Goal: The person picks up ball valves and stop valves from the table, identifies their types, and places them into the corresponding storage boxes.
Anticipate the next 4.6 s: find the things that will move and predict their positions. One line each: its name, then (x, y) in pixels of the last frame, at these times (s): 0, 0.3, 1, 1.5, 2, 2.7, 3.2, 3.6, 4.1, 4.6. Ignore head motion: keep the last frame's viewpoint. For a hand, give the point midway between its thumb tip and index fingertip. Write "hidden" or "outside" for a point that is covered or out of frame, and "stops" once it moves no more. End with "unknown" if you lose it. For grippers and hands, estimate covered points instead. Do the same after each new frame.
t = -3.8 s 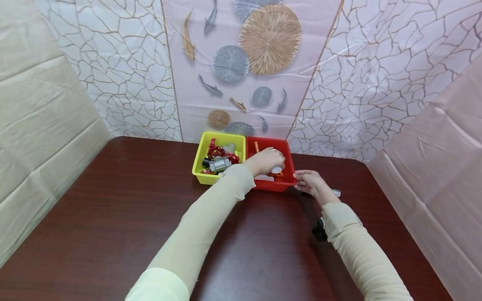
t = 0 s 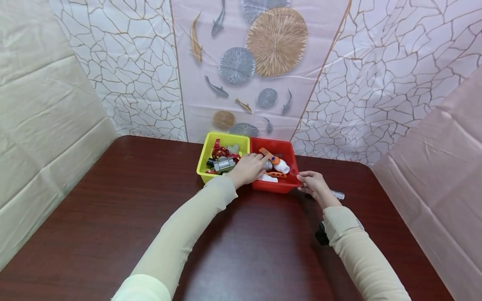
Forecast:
metal valve with blue handle: (337, 196) (337, 196) (337, 196) (337, 196) (337, 196) (337, 196) (337, 196) (337, 196) (330, 196) (326, 197)
left hand: (273, 163) (270, 167) (258, 183) (253, 187) (253, 188) unknown
right hand: (301, 175) (301, 175) (301, 175) (301, 175) (302, 175) (306, 177) (326, 181) (332, 184) (334, 186) (332, 188)

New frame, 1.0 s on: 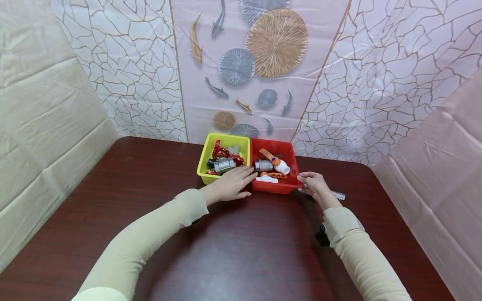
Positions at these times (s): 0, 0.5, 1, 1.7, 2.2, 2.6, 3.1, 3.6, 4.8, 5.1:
metal valve with blue handle: (337, 196) (337, 196) (337, 196) (337, 196) (337, 196) (337, 196) (329, 197) (325, 197) stops
right hand: (301, 175) (301, 175) (302, 175) (307, 178) (326, 181) (333, 184) (335, 187) (333, 189) stops

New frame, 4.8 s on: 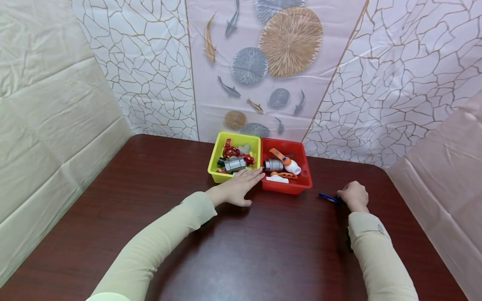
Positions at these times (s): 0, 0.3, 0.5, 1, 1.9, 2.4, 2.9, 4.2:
metal valve with blue handle: (338, 198) (339, 198) (339, 197) (338, 185) (310, 170) (296, 168) (287, 169) (281, 173)
right hand: (344, 194) (343, 193) (342, 191) (340, 178) (315, 163) (302, 161) (295, 163) (287, 169)

